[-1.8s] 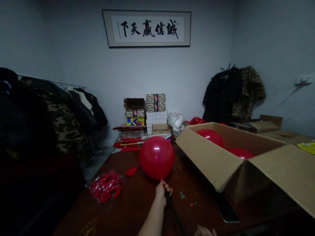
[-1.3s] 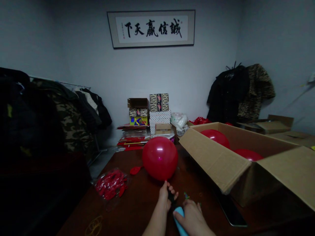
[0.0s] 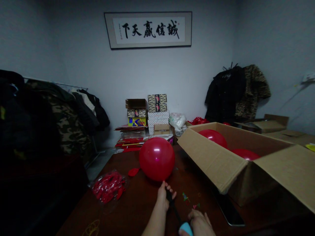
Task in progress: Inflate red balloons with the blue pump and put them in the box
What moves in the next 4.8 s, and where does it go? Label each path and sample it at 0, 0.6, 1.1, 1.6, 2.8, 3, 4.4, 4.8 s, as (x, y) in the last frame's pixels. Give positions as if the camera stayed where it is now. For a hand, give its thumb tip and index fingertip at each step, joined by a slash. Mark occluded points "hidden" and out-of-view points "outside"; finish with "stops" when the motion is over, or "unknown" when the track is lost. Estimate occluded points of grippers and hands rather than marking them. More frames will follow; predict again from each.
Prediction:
blue hand pump: (185, 229) (173, 217) (177, 220) (180, 223) (184, 229) (184, 230) outside (170, 216)
right hand: (182, 228)/(185, 218) (173, 211)/(178, 204) unknown

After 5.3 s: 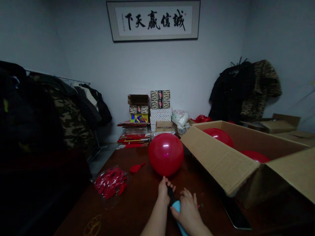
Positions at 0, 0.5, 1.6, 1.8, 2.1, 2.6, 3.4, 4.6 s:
inflated red balloon: (166, 155) (163, 154) (158, 156) (159, 158) (158, 158) (156, 160) (156, 164) (161, 166)
blue hand pump: (178, 215) (180, 215) (181, 224) (190, 225) stops
left hand: (165, 176)/(167, 181) (165, 174)/(166, 180) (156, 177)/(157, 184) (154, 178)/(157, 184) (152, 178)/(155, 186) (150, 182)/(153, 185) (148, 183)/(151, 183) (177, 188)/(180, 184)
right hand: (175, 208)/(178, 198) (178, 210)/(180, 202) (172, 194)/(176, 187) (169, 191)/(170, 180) (164, 186)/(158, 175) (151, 181)/(147, 176) (153, 179)/(152, 178) (192, 187)/(184, 183)

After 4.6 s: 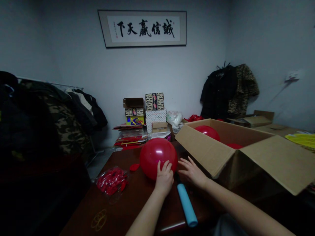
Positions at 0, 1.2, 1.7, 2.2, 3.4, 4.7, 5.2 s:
inflated red balloon: (158, 160) (162, 161) (163, 161) (158, 162) (143, 169) (155, 166) (157, 164)
left hand: (172, 176)/(175, 173) (183, 182)/(183, 180) (183, 183)/(183, 181) (176, 180)/(177, 179) (154, 181)/(154, 182) (160, 172)/(161, 174) (161, 171)/(161, 172)
right hand: (185, 174)/(178, 172) (197, 181)/(192, 181) (194, 187)/(194, 191) (187, 180)/(184, 180) (158, 178)/(155, 178) (163, 178)/(160, 167) (166, 169)/(164, 170)

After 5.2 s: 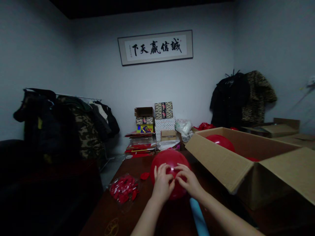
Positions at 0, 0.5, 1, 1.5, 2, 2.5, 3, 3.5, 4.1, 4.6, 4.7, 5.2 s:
inflated red balloon: (170, 172) (161, 170) (160, 173) (170, 167) (176, 163) (171, 164) (171, 164) (171, 165) (160, 172) stops
left hand: (174, 180)/(175, 181) (166, 178)/(168, 179) (173, 180)/(174, 181) (180, 182)/(181, 184) (177, 178)/(179, 180) (175, 182)/(177, 185) (177, 184)/(178, 186) (177, 183)/(177, 186) (178, 182)/(179, 183) (180, 179)/(180, 181) stops
right hand: (179, 178)/(177, 180) (175, 180)/(174, 178) (177, 181)/(174, 179) (188, 180)/(187, 180) (201, 190)/(198, 190) (198, 196)/(196, 194) (197, 198)/(196, 199) (195, 195)/(194, 198) (180, 178)/(181, 180) stops

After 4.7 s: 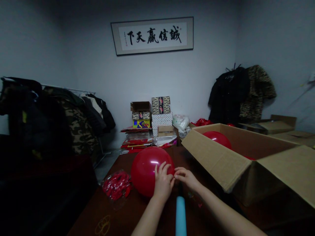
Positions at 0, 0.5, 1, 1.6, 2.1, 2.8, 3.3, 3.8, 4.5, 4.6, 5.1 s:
inflated red balloon: (153, 171) (154, 170) (155, 169) (159, 167) (175, 162) (162, 165) (162, 166) (158, 167) (157, 170) stops
left hand: (174, 178)/(174, 179) (175, 179)/(176, 180) (174, 177)/(174, 178) (173, 178)/(175, 177) (173, 178)/(174, 178) (170, 178)/(171, 179) (170, 178)/(171, 177) (169, 178)/(170, 178) (163, 177)/(166, 177) (164, 179)/(166, 180) (163, 184)/(166, 185)
right hand: (175, 177)/(175, 177) (175, 177)/(177, 178) (175, 177)/(176, 178) (178, 173)/(176, 173) (176, 176)/(174, 173) (182, 173)/(177, 171) (174, 176)/(171, 175) (174, 186)/(173, 184) (165, 170)/(160, 164) (164, 167)/(159, 161) (165, 164)/(162, 160)

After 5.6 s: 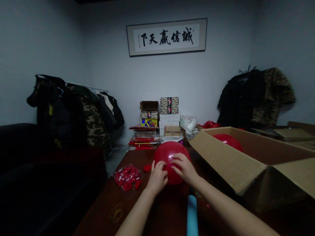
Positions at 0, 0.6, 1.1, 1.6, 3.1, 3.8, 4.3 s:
inflated red balloon: (172, 163) (163, 168) (162, 168) (159, 169) (172, 174) (168, 170) (160, 169)
left hand: (167, 178)/(169, 178) (153, 193)/(155, 194) (150, 192)/(151, 193) (150, 191)/(152, 192) (168, 181)/(170, 183) (167, 178)/(170, 179) (167, 181)/(169, 182)
right hand: (173, 168)/(170, 164) (164, 219)/(159, 214) (159, 207)/(159, 209) (161, 200)/(158, 202) (175, 180)/(172, 178) (175, 181)/(174, 183) (170, 178)/(165, 176)

